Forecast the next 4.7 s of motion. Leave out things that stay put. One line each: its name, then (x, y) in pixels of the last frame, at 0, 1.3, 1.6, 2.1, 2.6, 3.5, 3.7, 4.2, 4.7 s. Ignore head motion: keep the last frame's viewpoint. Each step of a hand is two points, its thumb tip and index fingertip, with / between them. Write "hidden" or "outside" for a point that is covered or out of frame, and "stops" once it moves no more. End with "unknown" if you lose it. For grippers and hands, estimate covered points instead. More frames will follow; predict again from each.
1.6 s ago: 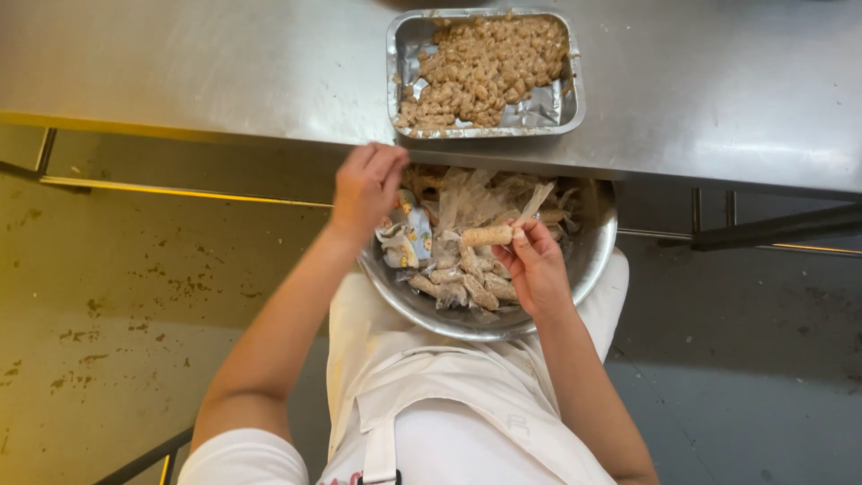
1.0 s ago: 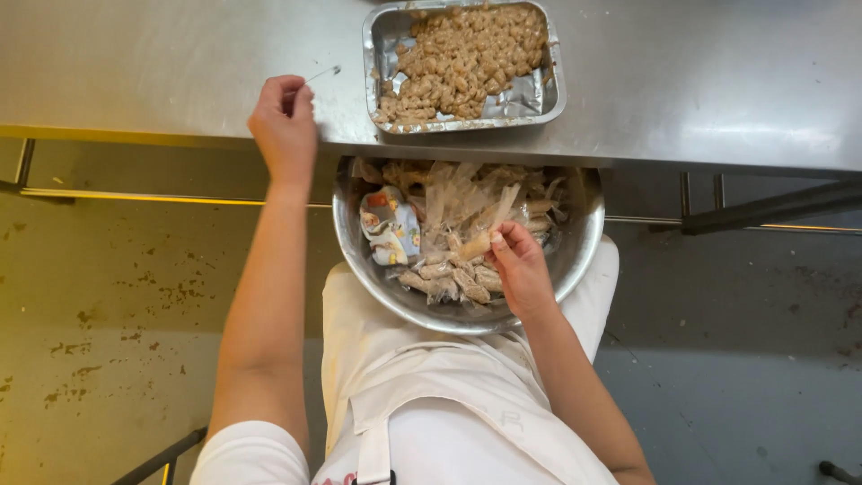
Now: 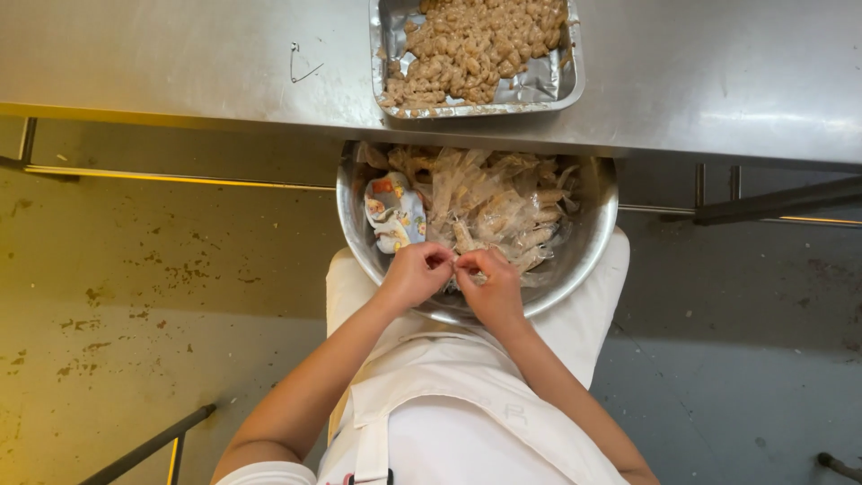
filled clear plastic sleeve: (454, 273) (470, 238) (433, 26) hidden hidden hidden hidden hidden hidden
filled clear plastic sleeve: hidden hidden hidden (538, 214) (491, 260) (490, 248) (493, 250) (490, 261) (486, 219)
left hand: (452, 265)/(453, 260) (478, 257)/(449, 188) (446, 59)/outside (550, 184)/(557, 200) (489, 174)/(495, 191) (475, 226)/(476, 227) (487, 223)/(481, 226) (282, 41)/(299, 38) (494, 249)/(504, 260)
right hand: (457, 268)/(456, 266) (486, 228)/(475, 215) (540, 207)/(536, 206) (541, 210)/(530, 203) (509, 238)/(484, 244) (510, 226)/(500, 225) (512, 229)/(507, 225) (503, 240)/(491, 251) (515, 207)/(509, 215)

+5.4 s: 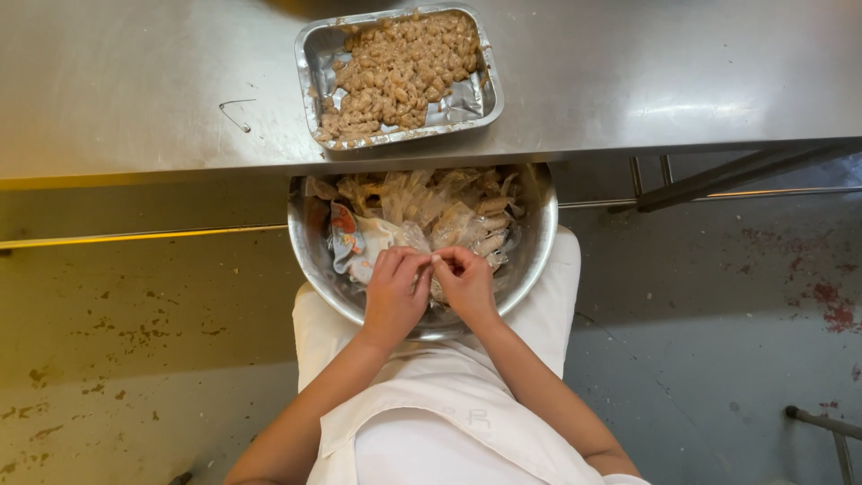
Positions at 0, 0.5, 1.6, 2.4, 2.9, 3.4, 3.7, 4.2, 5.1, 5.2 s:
open metal safety pin: (236, 113) (236, 113) (236, 113) (236, 113) (236, 113) (236, 113) (236, 113) (241, 145) (224, 114) (222, 110)
white cloth with orange pattern: (366, 242) (366, 242) (395, 276) (353, 283) stops
filled clear plastic sleeve: (432, 271) (424, 289) (409, 277) hidden hidden hidden hidden hidden hidden hidden
filled clear plastic sleeve: hidden hidden hidden (505, 210) (462, 240) (431, 252) (455, 255) (437, 259) stops
left hand: (431, 265)/(430, 259) (417, 287)/(419, 277) (401, 251)/(403, 254) (439, 236)/(442, 228) (468, 242)/(477, 241) (348, 162)/(346, 170) (268, 168)/(241, 129) (253, 179)/(235, 139) (427, 252)/(436, 251) (386, 210)/(400, 210)
right hand: (435, 260)/(431, 256) (427, 284)/(429, 276) (414, 276)/(410, 278) (504, 228)/(512, 217) (461, 251)/(447, 251) (446, 268)/(440, 283) (462, 260)/(452, 268) (465, 247)/(454, 248) (448, 241)/(445, 242) (452, 245)/(445, 248)

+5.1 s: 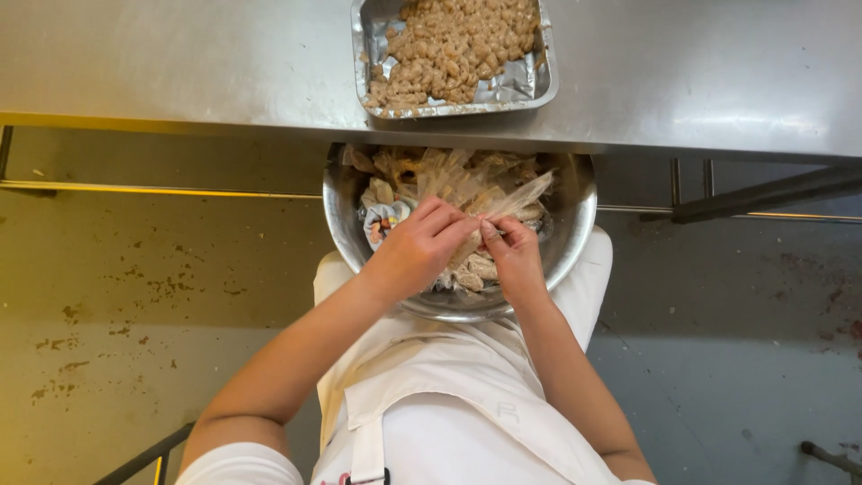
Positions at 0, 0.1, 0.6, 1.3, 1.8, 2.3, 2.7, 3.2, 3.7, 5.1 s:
open metal safety pin: (276, 66) (274, 62) (268, 43) stops
white cloth with orange pattern: (385, 222) (385, 222) (385, 222) (385, 222) (385, 222) (385, 222) (385, 222) (385, 222) (385, 222) (410, 215)
filled clear plastic sleeve: (467, 245) (466, 243) (464, 265) (465, 253) (564, 265) (449, 220) (451, 255) (459, 266) (450, 271) (447, 230)
left hand: (466, 226)/(475, 226) (430, 179)/(443, 181) (457, 209)/(486, 202) (459, 251)/(459, 246) (401, 68)/(400, 80) (447, 235)/(442, 195) (446, 222)/(454, 235) (455, 261)/(456, 258) (448, 268)/(449, 262) (445, 260)/(445, 220)
right hand: (484, 221)/(480, 222) (487, 225)/(480, 228) (474, 229)/(467, 239) (468, 252)/(456, 256) (568, 247)/(552, 256) (453, 226)/(454, 228) (465, 231)/(463, 233) (463, 260)/(461, 254) (452, 272)/(454, 265) (494, 203)/(497, 182)

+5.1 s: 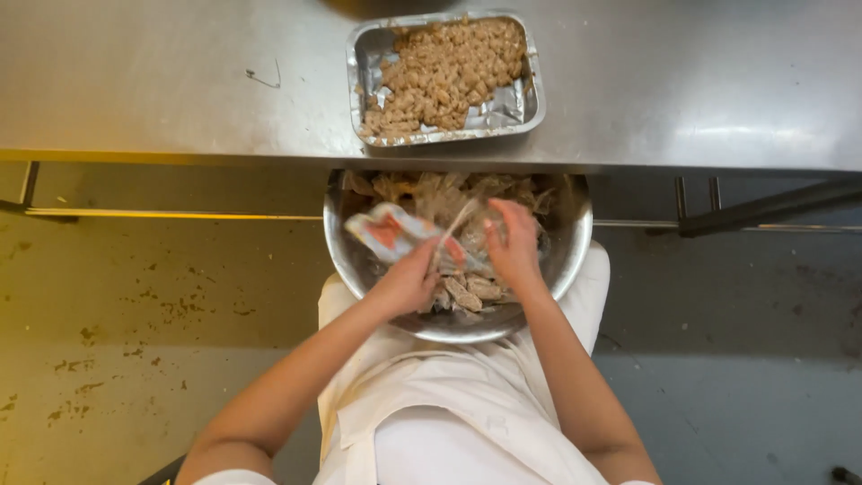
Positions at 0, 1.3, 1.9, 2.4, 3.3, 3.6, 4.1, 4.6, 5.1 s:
filled clear plastic sleeve: hidden (462, 263) (470, 276) (472, 265) (458, 229) (450, 280) (450, 259) (462, 241) (475, 237)
left hand: (440, 278)/(440, 238) (462, 193)/(474, 212) (404, 181)/(413, 167) (465, 265)/(459, 261) (469, 248)/(480, 264) (450, 246)/(455, 260) (322, 123)/(304, 100) (433, 218)/(443, 218) (444, 219)/(446, 229)
right hand: (488, 220)/(490, 199) (469, 252)/(451, 253) (470, 256)/(461, 264) (475, 270)/(468, 271) (481, 222)/(480, 221) (458, 253)/(458, 249) (477, 244)/(474, 246) (486, 227)/(485, 228) (479, 234)/(477, 235)

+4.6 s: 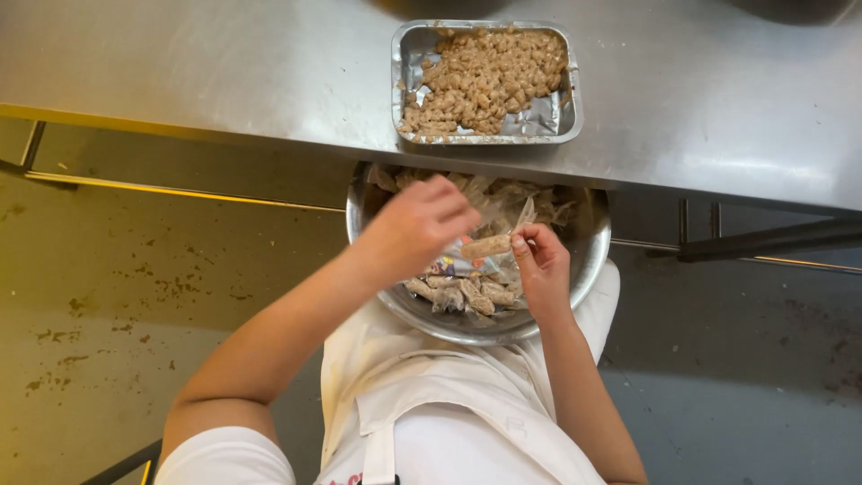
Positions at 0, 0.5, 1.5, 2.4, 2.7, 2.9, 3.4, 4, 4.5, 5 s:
white cloth with orange pattern: (450, 261) (450, 261) (450, 261) (427, 233) (470, 289) (468, 275) (428, 216) stops
filled clear plastic sleeve: (488, 247) (502, 243) (479, 290) (498, 297) (482, 279) (475, 278) hidden hidden hidden hidden
filled clear plastic sleeve: hidden hidden hidden hidden hidden hidden hidden (564, 228) (502, 305) (488, 289)
left hand: (466, 221)/(476, 222) (478, 223)/(479, 233) (477, 281)/(472, 277) (461, 257)/(466, 258) (491, 274)/(487, 266) (482, 258)/(485, 266) (467, 258)/(485, 241) (561, 235)/(569, 216) (493, 195)/(502, 218) (483, 282)/(486, 272)
right hand: (514, 235)/(512, 236) (507, 241)/(504, 242) (485, 281)/(491, 273) (504, 275)/(494, 274) (490, 273)/(485, 276) (472, 288)/(467, 293) (539, 222)/(551, 228) (563, 217)/(545, 224) (514, 282)/(502, 284) (492, 280)/(480, 287)

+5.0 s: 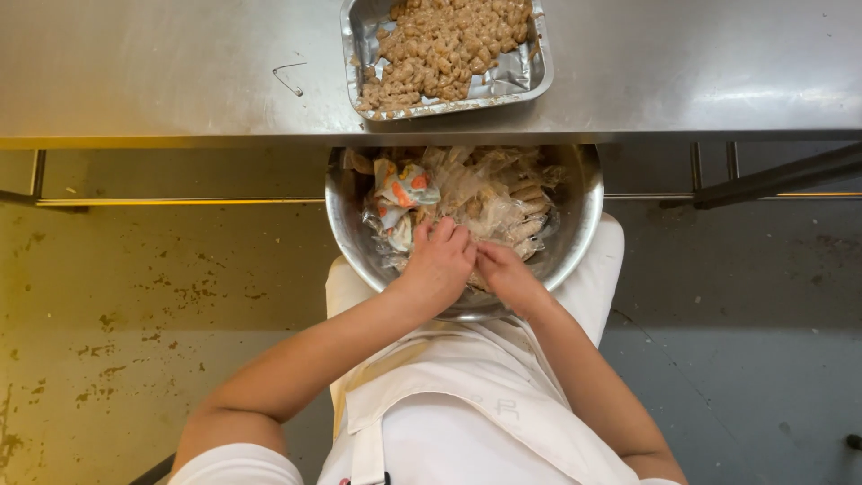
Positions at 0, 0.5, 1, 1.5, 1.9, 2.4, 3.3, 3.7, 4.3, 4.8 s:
white cloth with orange pattern: (403, 199) (403, 199) (403, 199) (403, 199) (403, 199) (403, 199) (403, 199) (403, 199) (429, 208) (427, 225)
filled clear plastic sleeve: (474, 263) (562, 260) (501, 245) (457, 226) (451, 243) (455, 259) (453, 257) (457, 260) (471, 259) (446, 236)
left hand: (466, 256)/(469, 246) (397, 104)/(417, 92) (353, 131)/(394, 91) (461, 238)/(470, 248) (445, 217)/(454, 225) (452, 256)/(448, 254) (446, 255)/(448, 248) (444, 247)/(449, 245) (432, 223)/(441, 215) (430, 216)/(425, 212)
right hand: (479, 253)/(467, 262) (572, 235)/(556, 250) (497, 242)/(491, 251) (455, 218)/(456, 219) (457, 240)/(452, 230) (459, 249)/(456, 239) (458, 250)/(460, 238) (466, 253)/(467, 245) (472, 236)/(461, 239) (454, 240)/(446, 245)

